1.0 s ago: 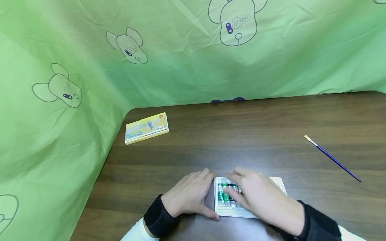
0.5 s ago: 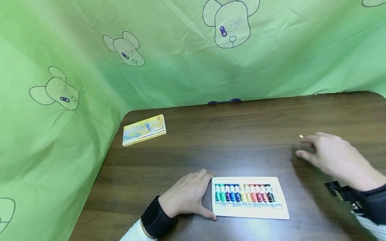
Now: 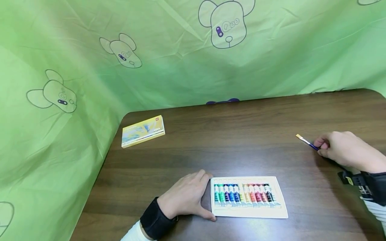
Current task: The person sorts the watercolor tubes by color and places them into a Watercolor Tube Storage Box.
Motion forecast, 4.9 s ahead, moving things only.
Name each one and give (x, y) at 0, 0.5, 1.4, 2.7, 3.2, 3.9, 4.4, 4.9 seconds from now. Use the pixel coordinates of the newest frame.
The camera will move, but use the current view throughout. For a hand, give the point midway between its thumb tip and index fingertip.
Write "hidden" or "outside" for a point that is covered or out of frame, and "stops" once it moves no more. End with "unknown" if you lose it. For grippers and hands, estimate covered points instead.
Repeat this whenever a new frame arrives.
blue paintbrush: (316, 155) (309, 153) (295, 159) (255, 208) (250, 213) stops

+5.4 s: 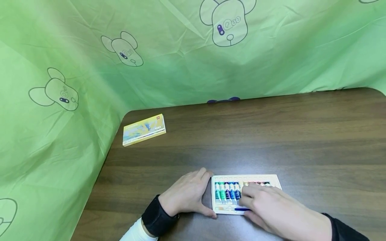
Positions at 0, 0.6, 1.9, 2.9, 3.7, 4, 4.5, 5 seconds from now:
blue paintbrush: (250, 210) (249, 210) (249, 210) (249, 210) (243, 202) (240, 198) (239, 195) (238, 194)
white tray of watercolor tubes: (249, 195) (249, 195) (249, 195) (249, 195) (244, 188) (242, 185) (241, 183) (240, 181)
yellow watercolor box sleeve: (144, 130) (144, 130) (144, 130) (145, 129) (153, 135) (165, 140) (183, 151) (190, 156)
left hand: (220, 198) (219, 198) (220, 198) (156, 133) (155, 136) (167, 142) (185, 151) (193, 157)
right hand: (247, 213) (265, 198) (278, 197) (278, 201) (275, 204) (274, 203) (271, 199) (270, 200)

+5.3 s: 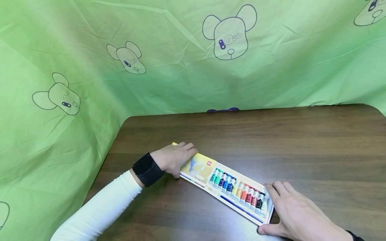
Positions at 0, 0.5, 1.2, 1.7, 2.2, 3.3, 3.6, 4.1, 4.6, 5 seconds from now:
blue paintbrush: (235, 205) (234, 204) (242, 193) (248, 186) (248, 186) (248, 186) (246, 186) (245, 187) (249, 187) (250, 187)
white tray of watercolor tubes: (237, 191) (236, 191) (243, 180) (248, 174) (248, 173) (248, 173) (246, 174) (243, 174) (246, 174) (249, 175)
yellow watercolor box sleeve: (189, 165) (191, 167) (193, 171) (197, 173) (195, 174) (205, 173) (207, 174) (213, 174) (216, 174) (219, 174)
left hand: (192, 166) (195, 169) (175, 170) (175, 176) (174, 176) (181, 176) (183, 176) (188, 176) (192, 175) (194, 175)
right hand: (266, 212) (265, 208) (274, 189) (278, 177) (280, 175) (278, 175) (276, 176) (272, 176) (271, 177) (267, 177)

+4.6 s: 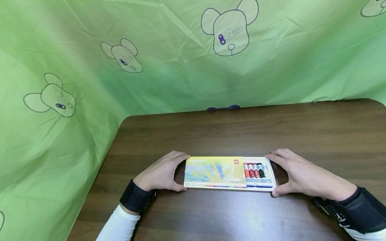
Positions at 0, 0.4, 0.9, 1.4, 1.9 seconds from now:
right hand: (272, 177) (268, 177) (259, 177) (253, 176) (258, 176)

